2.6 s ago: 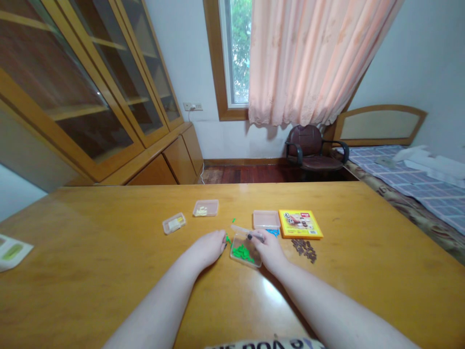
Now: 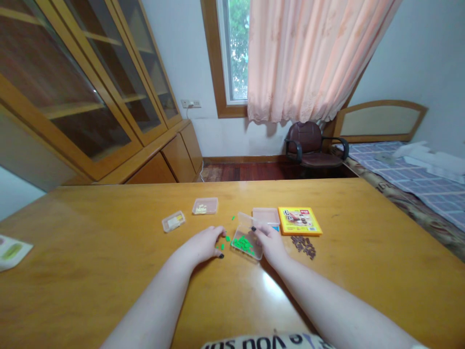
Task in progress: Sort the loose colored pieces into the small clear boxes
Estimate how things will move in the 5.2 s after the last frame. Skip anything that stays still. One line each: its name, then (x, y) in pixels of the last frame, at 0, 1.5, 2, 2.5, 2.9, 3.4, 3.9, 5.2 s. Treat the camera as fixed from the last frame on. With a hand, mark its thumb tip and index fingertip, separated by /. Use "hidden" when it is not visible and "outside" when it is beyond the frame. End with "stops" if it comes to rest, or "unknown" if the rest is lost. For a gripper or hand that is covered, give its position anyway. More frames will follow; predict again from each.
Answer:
left hand: (219, 255)/(224, 238) (233, 240)/(237, 240) (230, 232)/(239, 221) (233, 232)/(238, 221) (233, 232)/(238, 229) (229, 228)/(228, 230) (227, 222)/(227, 225) (229, 220)/(229, 222)

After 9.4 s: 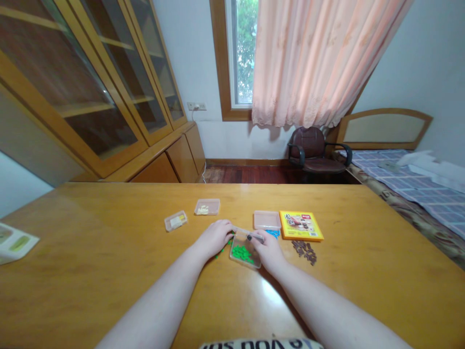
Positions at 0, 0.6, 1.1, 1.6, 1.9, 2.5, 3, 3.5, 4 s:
clear hinged box with green pieces: (245, 250) (245, 251) (244, 250) (245, 250) (245, 250) (246, 249) (249, 242) (250, 240) (252, 239)
left hand: (233, 235)/(236, 235) (231, 231)/(232, 233) (230, 238)/(234, 238) (228, 235)/(228, 239) (227, 234)/(226, 237) (235, 236)/(238, 235) (231, 229)/(235, 224) (244, 260)/(249, 237) (237, 265)/(234, 237)
right hand: (250, 238)/(250, 242) (251, 238)/(250, 242) (251, 237)/(249, 241) (251, 237)/(250, 241) (251, 238)/(250, 241) (251, 236)/(250, 239) (255, 232)/(253, 233) stops

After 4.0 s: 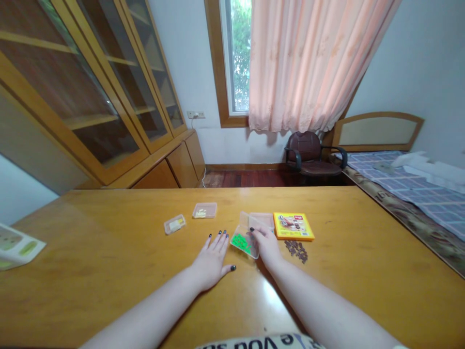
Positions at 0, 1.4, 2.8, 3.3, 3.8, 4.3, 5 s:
left hand: (232, 266)/(230, 239) (228, 229)/(232, 219) (226, 230)/(230, 231) (224, 228)/(227, 228) (238, 248)/(244, 249) (228, 230)/(230, 217) (225, 231)/(231, 230)

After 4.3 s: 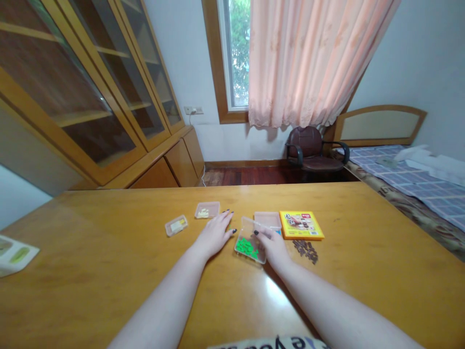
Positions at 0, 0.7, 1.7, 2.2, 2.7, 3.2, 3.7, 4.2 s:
left hand: (233, 230)/(235, 217) (230, 231)/(236, 229) (235, 228)/(238, 226) (228, 226)/(227, 228) (227, 223)/(229, 218) (237, 223)/(233, 211) (238, 224)/(234, 213) (216, 227)/(219, 223)

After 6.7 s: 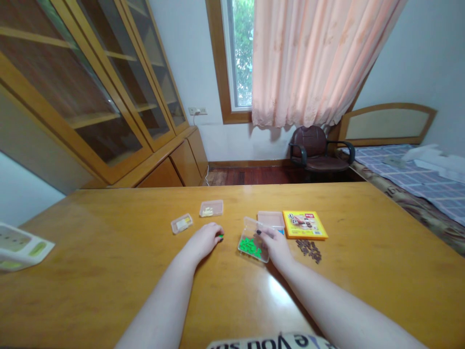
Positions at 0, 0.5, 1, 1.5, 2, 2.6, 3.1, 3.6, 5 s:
clear hinged box with green pieces: (254, 242) (248, 261) (248, 249) (250, 246) (250, 241) (246, 237) (246, 239) stops
small green piece: (222, 238) (222, 235) (236, 233) hidden hidden hidden hidden hidden hidden
left hand: (220, 239)/(223, 238) (221, 232)/(223, 234) (231, 234)/(236, 231) (244, 263)/(238, 216) (242, 252)/(239, 223) (240, 244)/(240, 226) (240, 244)/(241, 221) (238, 241)/(241, 222) (242, 243)/(242, 226)
right hand: (259, 233)/(257, 235) (250, 245)/(251, 248) (253, 238)/(252, 238) (255, 235)/(254, 236) (257, 235)/(254, 231) (260, 237)/(251, 228) (255, 235)/(252, 232) (254, 235)/(252, 232) (252, 239)/(253, 230)

